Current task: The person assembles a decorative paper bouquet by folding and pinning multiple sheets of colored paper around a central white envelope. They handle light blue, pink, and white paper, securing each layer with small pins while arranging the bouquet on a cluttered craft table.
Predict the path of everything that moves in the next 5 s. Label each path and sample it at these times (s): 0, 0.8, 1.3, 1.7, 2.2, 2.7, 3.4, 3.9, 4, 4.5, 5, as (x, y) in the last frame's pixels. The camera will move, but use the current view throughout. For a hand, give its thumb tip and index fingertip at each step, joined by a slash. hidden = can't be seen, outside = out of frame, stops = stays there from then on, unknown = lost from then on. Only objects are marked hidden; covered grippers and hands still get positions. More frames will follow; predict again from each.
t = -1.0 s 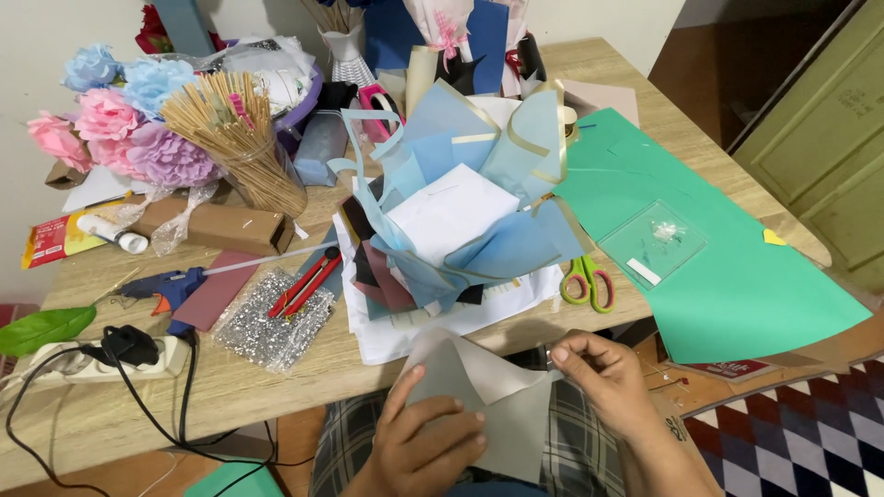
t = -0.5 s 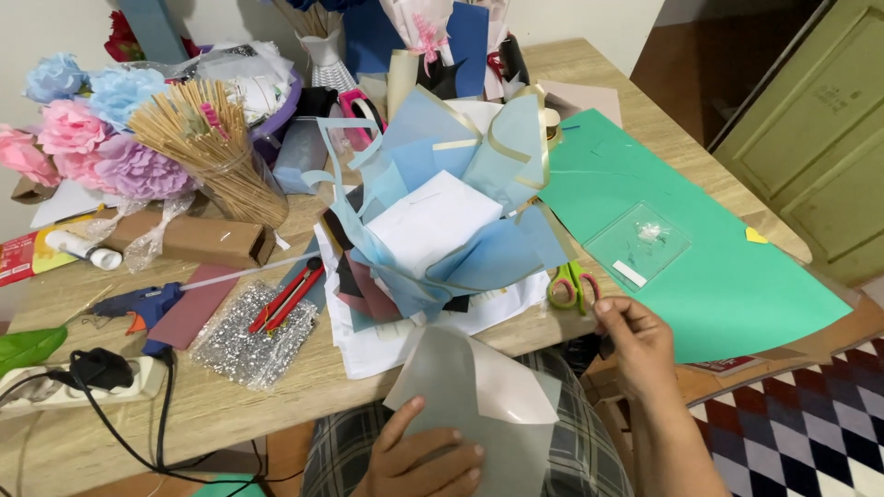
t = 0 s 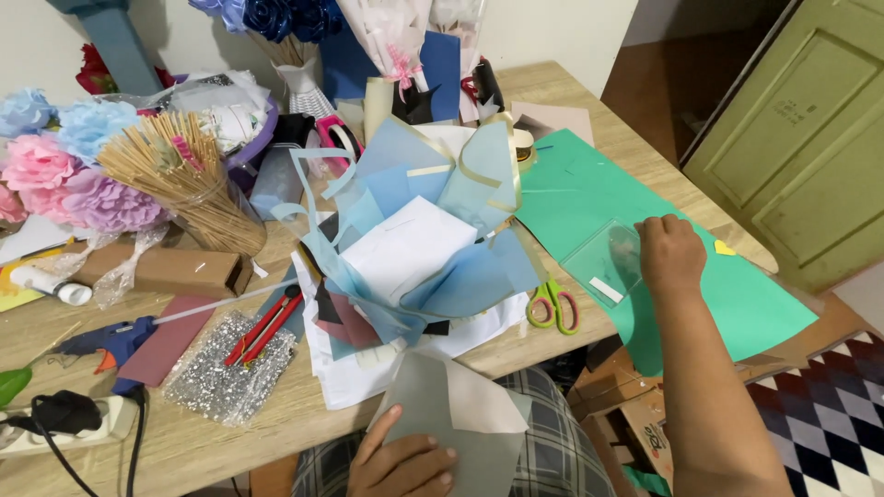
grey-green translucent paper sheet: (442, 428) (446, 437) (440, 445) (455, 468) (455, 471) (451, 464) (463, 454) (436, 422) (423, 418) (364, 425) (370, 426)
pale pinkish-white paper strip: (481, 402) (480, 399) (467, 404) (459, 406) (484, 423) (514, 420) (553, 415) (582, 367) (578, 367) (590, 351) (598, 347)
left hand: (446, 479)/(457, 476) (404, 469)/(415, 456) (384, 415)/(354, 391) (423, 422)/(409, 406) (440, 484)/(443, 485) outside (439, 477)/(444, 475) (349, 434)/(364, 413) (331, 434)/(351, 416) (284, 428)/(264, 419) (289, 432)/(271, 417)
right hand: (641, 225)/(651, 237) (549, 370)/(540, 298) (503, 389)/(504, 390) (501, 414)/(490, 393) (515, 412)/(502, 393) (488, 442)/(480, 447) (555, 384)/(554, 374) (636, 339)/(661, 322) (651, 337)/(680, 320) (690, 331)/(734, 317) (696, 333)/(740, 322)

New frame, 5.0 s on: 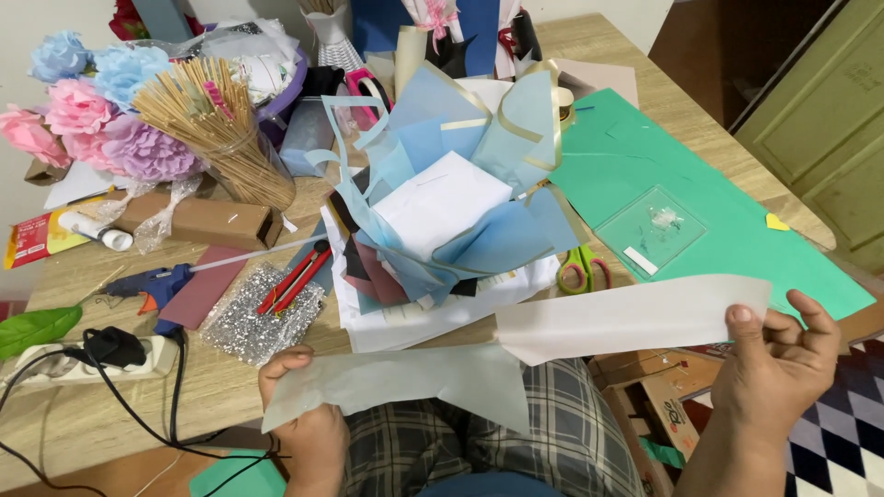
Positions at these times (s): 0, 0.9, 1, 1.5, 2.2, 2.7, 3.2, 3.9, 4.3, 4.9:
grey-green translucent paper sheet: (398, 380) (414, 346) (419, 346) (451, 414) (516, 450) (456, 382) (436, 382) (483, 405) (488, 416) (471, 449)
pale pinkish-white paper strip: (633, 318) (708, 289) (732, 293) (603, 387) (510, 381) (501, 382) (499, 371) (485, 358) (495, 362) (442, 389)
left hand: (320, 379)/(303, 364) (343, 348)/(344, 351) (349, 349)/(350, 355) (383, 402)/(409, 413) (504, 407)/(502, 407) (512, 411)/(506, 412) (516, 409)/(502, 421) (492, 419)/(491, 414) (493, 406)/(489, 402) (409, 382)/(400, 372)
right hand: (743, 307)/(794, 299) (773, 315)/(826, 309) (753, 319)/(806, 312) (609, 364)/(639, 310) (536, 417)/(524, 378) (521, 391)/(521, 399) (527, 379)/(528, 389) (690, 221)/(704, 218) (666, 226)/(659, 227) (577, 333)/(566, 312)

